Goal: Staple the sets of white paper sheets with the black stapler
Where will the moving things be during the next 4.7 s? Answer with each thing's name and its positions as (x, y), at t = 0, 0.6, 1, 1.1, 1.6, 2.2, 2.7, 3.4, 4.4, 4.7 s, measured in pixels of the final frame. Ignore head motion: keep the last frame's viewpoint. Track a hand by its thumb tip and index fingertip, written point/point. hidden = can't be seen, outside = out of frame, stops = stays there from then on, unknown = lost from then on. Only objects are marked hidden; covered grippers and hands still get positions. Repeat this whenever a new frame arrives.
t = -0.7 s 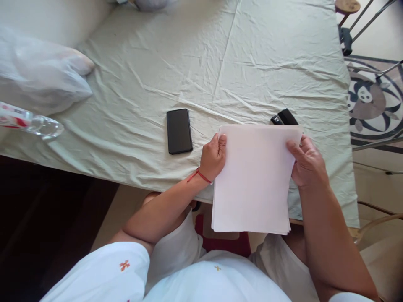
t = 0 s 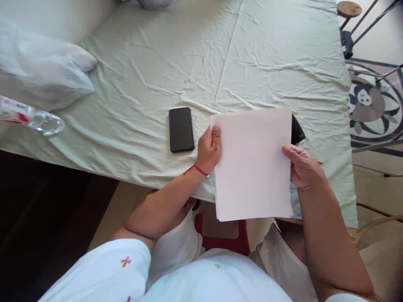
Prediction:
stack of white paper sheets: (253, 164) (262, 150) (257, 165) (257, 164) (248, 188) (253, 203) (259, 208) (262, 208) (253, 207) (247, 209)
black stapler: (297, 131) (297, 131) (297, 131) (297, 131) (297, 131) (260, 126) (250, 128) (246, 127) (244, 128) (271, 91)
left hand: (220, 126)/(221, 136) (240, 137)/(245, 144) (225, 132)/(223, 140) (224, 133)/(222, 141) (230, 142)/(227, 149) (236, 145)/(234, 151) (234, 147)/(229, 154) (235, 146)/(231, 152) (236, 148)/(233, 155) (234, 153)/(229, 161)
right hand: (280, 147)/(274, 146) (289, 140)/(284, 139) (278, 147)/(272, 149) (277, 147)/(271, 150) (301, 140)/(303, 135) (269, 129)/(255, 127) (262, 125)/(247, 133) (253, 126)/(239, 121) (239, 119)/(234, 116) (244, 129)/(241, 115)

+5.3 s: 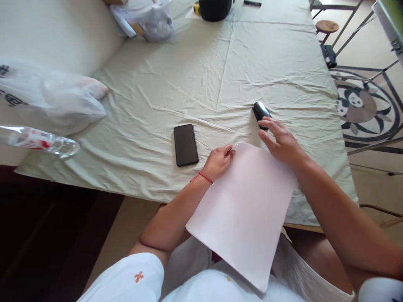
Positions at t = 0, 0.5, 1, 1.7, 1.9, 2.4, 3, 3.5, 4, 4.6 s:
stack of white paper sheets: (244, 210) (250, 173) (262, 155) (295, 95) (294, 108) (290, 122) (262, 154) (261, 158) (259, 156) (270, 153)
left hand: (234, 152)/(230, 158) (223, 136)/(224, 138) (248, 147)/(243, 148) (244, 146)/(242, 136) (244, 154)/(243, 150) (251, 158)/(247, 151) (240, 145)/(238, 152) (235, 149)/(232, 153) (235, 149)/(236, 145) (234, 147)/(227, 131)
right hand: (259, 134)/(257, 124) (269, 159)/(268, 152) (280, 145)/(278, 144) (300, 146)/(303, 145) (285, 149)/(290, 144) (287, 154)/(295, 148) (270, 161)/(270, 160) (279, 153)/(282, 155) (281, 151)/(284, 150) (300, 151)/(302, 151)

